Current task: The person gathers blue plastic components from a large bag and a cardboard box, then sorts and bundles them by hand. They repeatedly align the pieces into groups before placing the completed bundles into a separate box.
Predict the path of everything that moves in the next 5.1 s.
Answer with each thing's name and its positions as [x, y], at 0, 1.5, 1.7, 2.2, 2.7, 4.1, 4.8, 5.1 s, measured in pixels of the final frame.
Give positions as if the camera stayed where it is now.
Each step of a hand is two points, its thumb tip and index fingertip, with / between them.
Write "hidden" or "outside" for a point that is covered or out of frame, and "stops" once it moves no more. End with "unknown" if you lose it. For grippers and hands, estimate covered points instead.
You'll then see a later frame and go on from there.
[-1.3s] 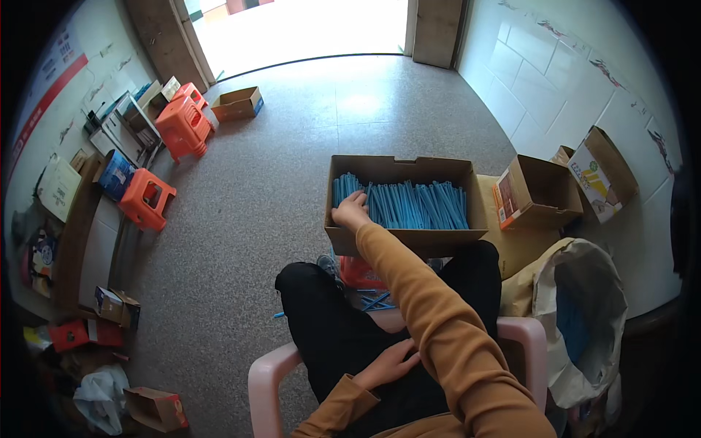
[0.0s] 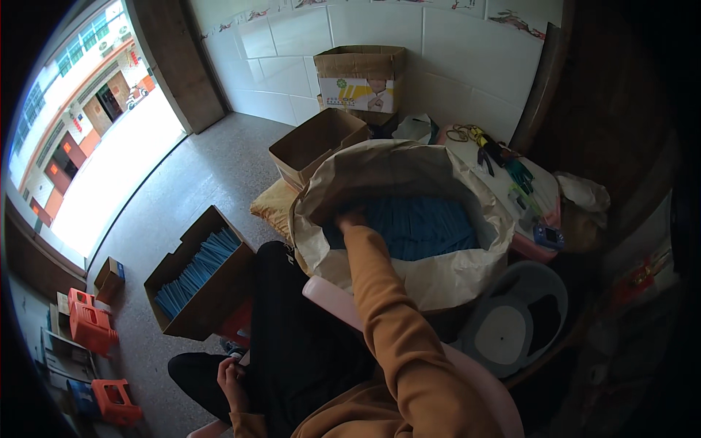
bundle of blue plastic sticks: hidden hidden hidden hidden [343, 215] [392, 166] [227, 325] [263, 334]
left hand: [230, 364]/[234, 359] [247, 362]/[251, 355] [252, 361]/[254, 354] [253, 360]/[256, 352] [253, 360]/[256, 352] [242, 358]/[244, 351] [234, 356]/[263, 335] [244, 361]/[261, 337]
right hand: [336, 209]/[360, 206] [328, 223]/[336, 216] [327, 222]/[332, 216] [320, 224]/[316, 216] [335, 219]/[331, 204] [378, 139]/[383, 125] [225, 351]/[217, 328] [259, 365]/[248, 339]

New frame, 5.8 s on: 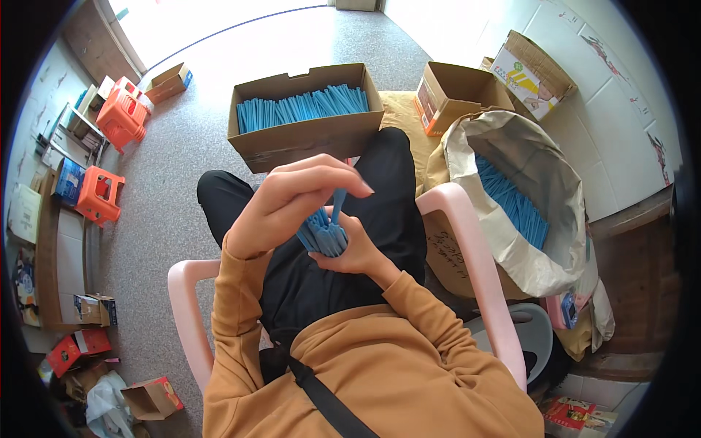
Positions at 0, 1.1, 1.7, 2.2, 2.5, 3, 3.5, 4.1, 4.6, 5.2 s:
bundle of blue plastic sticks: [324, 231] [300, 241] [318, 282] [316, 287] [317, 295] [312, 294] [338, 235] [324, 227] [333, 225] [332, 223]
single blue plastic stick: hidden hidden hidden hidden hidden [268, 264] [267, 232] hidden hidden hidden
left hand: [332, 189]/[355, 189] [263, 145]/[265, 186] [244, 256]/[248, 292] [255, 268]/[270, 301] [279, 283]/[285, 304] [164, 256]/[197, 281] [214, 207]/[232, 234] [295, 220]/[330, 196] [306, 225]/[318, 194] [367, 243]/[375, 240]
right hand: [311, 259]/[310, 220] [308, 267]/[300, 223] [309, 296]/[298, 258] [310, 301]/[297, 271] [318, 302]/[302, 289] [313, 295]/[313, 246] [323, 254]/[334, 226] [320, 258]/[326, 222] [319, 257]/[330, 215] [318, 274]/[318, 240]

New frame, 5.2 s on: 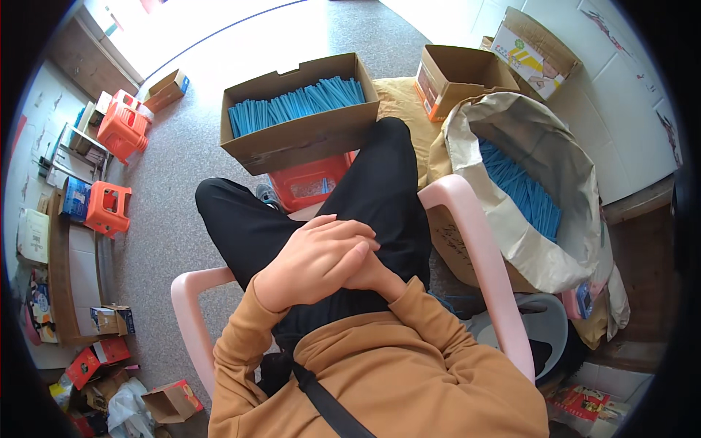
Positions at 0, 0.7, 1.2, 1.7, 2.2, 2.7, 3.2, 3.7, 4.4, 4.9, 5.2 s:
bundle of blue plastic sticks: [331, 223] [331, 220] [341, 217] [340, 217] [340, 221] [333, 228] [330, 230] [329, 230] [328, 232] [318, 230] [318, 228]
single blue plastic stick: hidden [284, 244] [299, 237] [316, 213] hidden hidden hidden hidden hidden hidden hidden
left hand: [361, 248]/[373, 242] [317, 214]/[325, 199] [291, 241]/[298, 229] [316, 233]/[316, 221] [330, 254]/[325, 212] [347, 247]/[339, 216] [343, 247]/[343, 217] [343, 247]/[341, 220] [345, 252]/[345, 225] [338, 246]/[341, 229] [340, 245]/[343, 220]
right hand: [320, 276]/[318, 241] [314, 232]/[316, 198] [325, 218]/[328, 199] [327, 220]/[326, 206] [325, 232]/[324, 209] [327, 221]/[331, 212] [343, 216]/[340, 214] [350, 214]/[344, 200] [336, 229]/[340, 224] [347, 221]/[339, 221] [345, 222]/[338, 220]

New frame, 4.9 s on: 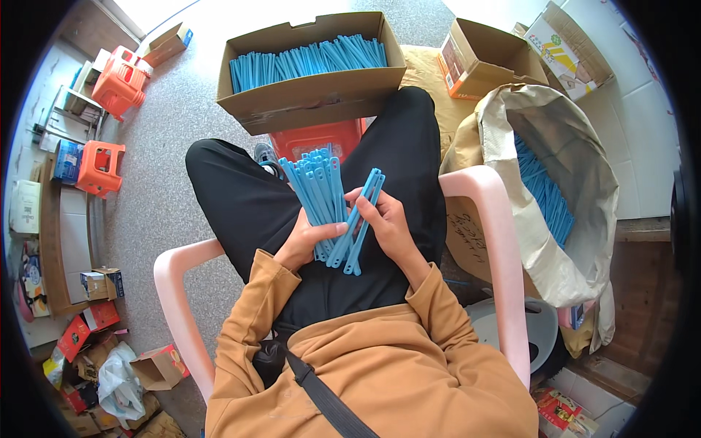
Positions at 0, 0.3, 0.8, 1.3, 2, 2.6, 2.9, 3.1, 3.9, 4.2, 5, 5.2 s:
bundle of blue plastic sticks: [322, 206] [323, 204] [326, 203] [338, 200] [343, 207] [342, 211] [346, 213] [349, 216] [352, 220] [354, 220] [361, 219] [360, 219]
small bunch of blue plastic sticks: [359, 220] [356, 218] [369, 213] [361, 206] [386, 221] [380, 226] [389, 239] [388, 238] [384, 256] [384, 255] [408, 245] [416, 236]
left hand: [345, 227]/[348, 206] [347, 226]/[352, 196] [347, 229]/[352, 202] [367, 235]/[349, 196] [367, 232]/[340, 199] [367, 237]/[341, 205] [366, 243]/[344, 209] [365, 246]/[347, 211] [367, 257]/[363, 213] [370, 254]/[361, 210] stops
right hand: [358, 200]/[348, 198] [355, 200]/[347, 196] [368, 186]/[353, 187] [329, 221]/[342, 187] [361, 222]/[362, 202] [352, 229]/[363, 220] [361, 232]/[374, 221] [358, 228]/[370, 212] [358, 234]/[361, 223] [360, 231]/[354, 216] [373, 224]/[376, 211] [379, 220]/[383, 206]

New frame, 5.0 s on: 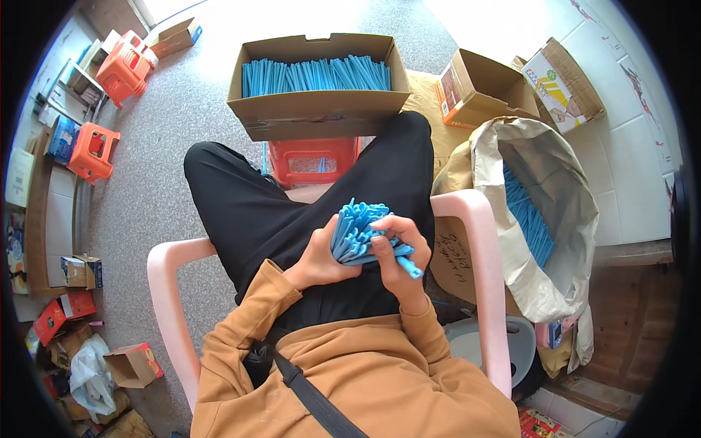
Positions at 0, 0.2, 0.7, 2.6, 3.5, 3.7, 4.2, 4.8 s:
bundle of blue plastic sticks: [358, 231] [357, 231] [342, 225] [347, 217] [344, 218] [342, 217] [315, 212] [321, 212]
small bunch of blue plastic sticks: [403, 256] [411, 248] [385, 232] [378, 242] [379, 236] [376, 239] [393, 241] [415, 210]
left hand: [362, 264]/[359, 224] [361, 263]/[360, 225] [356, 260]/[355, 221] [359, 240]/[364, 224] [355, 244]/[362, 221] [359, 245]/[360, 218] [331, 215]/[335, 208] [336, 218]/[337, 199]
right hand: [372, 235]/[376, 223] [378, 232]/[382, 219] [349, 230]/[363, 216] [369, 226]/[368, 212] [355, 227]/[371, 222] [358, 220]/[366, 222] [421, 204]/[406, 218] [395, 199]/[401, 203]

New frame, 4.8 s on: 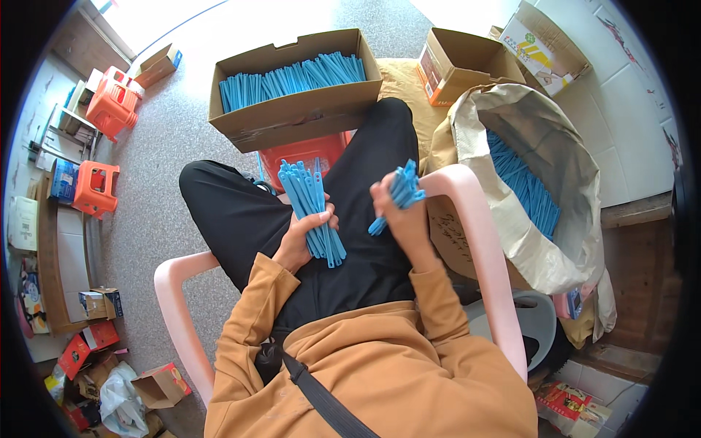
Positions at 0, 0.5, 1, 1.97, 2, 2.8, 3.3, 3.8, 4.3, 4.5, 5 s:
bundle of blue plastic sticks: [311, 211] [316, 215] [313, 215] [324, 229] [323, 230] [343, 238] [338, 240] [343, 233] [341, 229] [340, 220] [339, 212]
small bunch of blue plastic sticks: [400, 195] [395, 199] [389, 218] [375, 234] [366, 240] [374, 275] [371, 284] [373, 263] [382, 244] [384, 232] [380, 220]
left hand: [325, 215]/[326, 196] [339, 232]/[336, 206] [334, 233]/[332, 208] [351, 255]/[343, 231] [351, 256]/[344, 233] [360, 253]/[347, 227] [355, 256]/[344, 234] [363, 260]/[347, 231] [355, 266]/[355, 232] [355, 260]/[356, 230] [356, 235]/[357, 217]
right hand: [378, 187]/[385, 190] [358, 206]/[365, 197] [354, 226]/[360, 203] [337, 248]/[343, 222] [334, 253]/[340, 222] [364, 255]/[367, 238] [345, 270]/[340, 253] [351, 262]/[358, 245] [348, 263]/[354, 249] [348, 244]/[360, 232] [374, 202]/[379, 202]

